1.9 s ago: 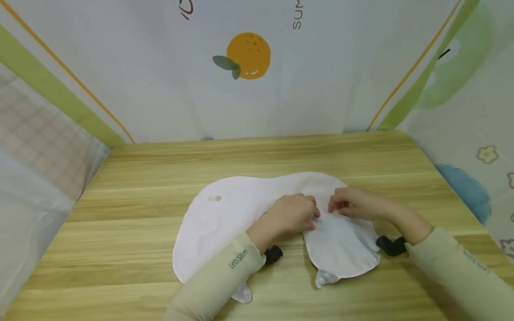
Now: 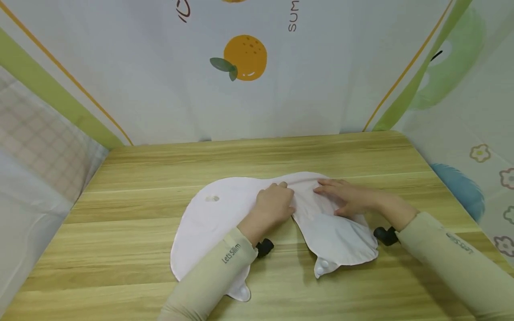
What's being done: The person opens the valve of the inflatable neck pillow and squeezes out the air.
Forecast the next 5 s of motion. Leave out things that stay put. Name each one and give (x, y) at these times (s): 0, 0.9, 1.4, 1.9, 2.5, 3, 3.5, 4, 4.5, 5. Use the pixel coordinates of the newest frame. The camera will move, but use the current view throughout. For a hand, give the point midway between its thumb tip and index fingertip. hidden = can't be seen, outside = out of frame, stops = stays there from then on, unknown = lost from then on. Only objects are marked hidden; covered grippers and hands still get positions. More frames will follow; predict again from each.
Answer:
left hand: (287, 206) (283, 202) (296, 200) (291, 204) (283, 200) (280, 200) (277, 200) (273, 199) (266, 199) (264, 197)
right hand: (320, 203) (321, 201) (314, 209) (317, 219) (318, 223) (321, 223) (324, 222) (324, 222) (322, 220) (319, 218)

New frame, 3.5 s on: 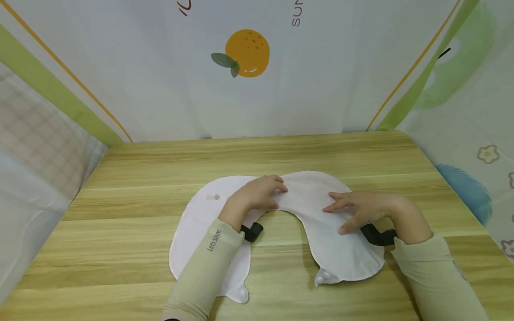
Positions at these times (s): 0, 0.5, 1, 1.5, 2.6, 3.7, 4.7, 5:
left hand: (279, 199) (275, 199) (267, 198) (265, 197) (255, 196) (259, 201) (236, 201) (230, 201)
right hand: (327, 223) (327, 223) (325, 221) (322, 219) (322, 223) (299, 212) stops

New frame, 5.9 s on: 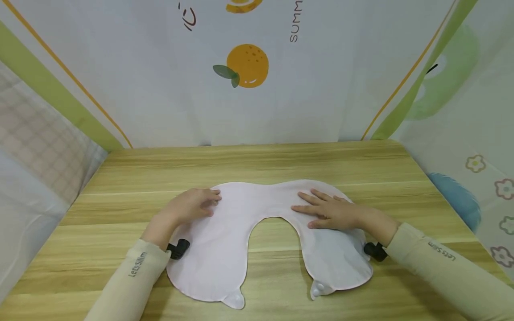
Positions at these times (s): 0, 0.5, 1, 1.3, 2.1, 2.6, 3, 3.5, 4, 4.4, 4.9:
left hand: (213, 206) (222, 202) (219, 208) (215, 209) (206, 209) (195, 212) (201, 221) (208, 242) (196, 244) (185, 243) (201, 244)

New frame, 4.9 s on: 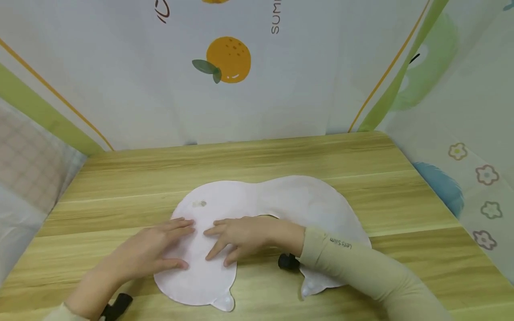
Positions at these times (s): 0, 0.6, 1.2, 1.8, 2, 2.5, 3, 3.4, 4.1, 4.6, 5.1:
left hand: (188, 248) (187, 251) (186, 250) (204, 207) (209, 208) (207, 209) (215, 201) (209, 204) (201, 206) (201, 206) (207, 206)
right hand: (213, 262) (214, 242) unknown

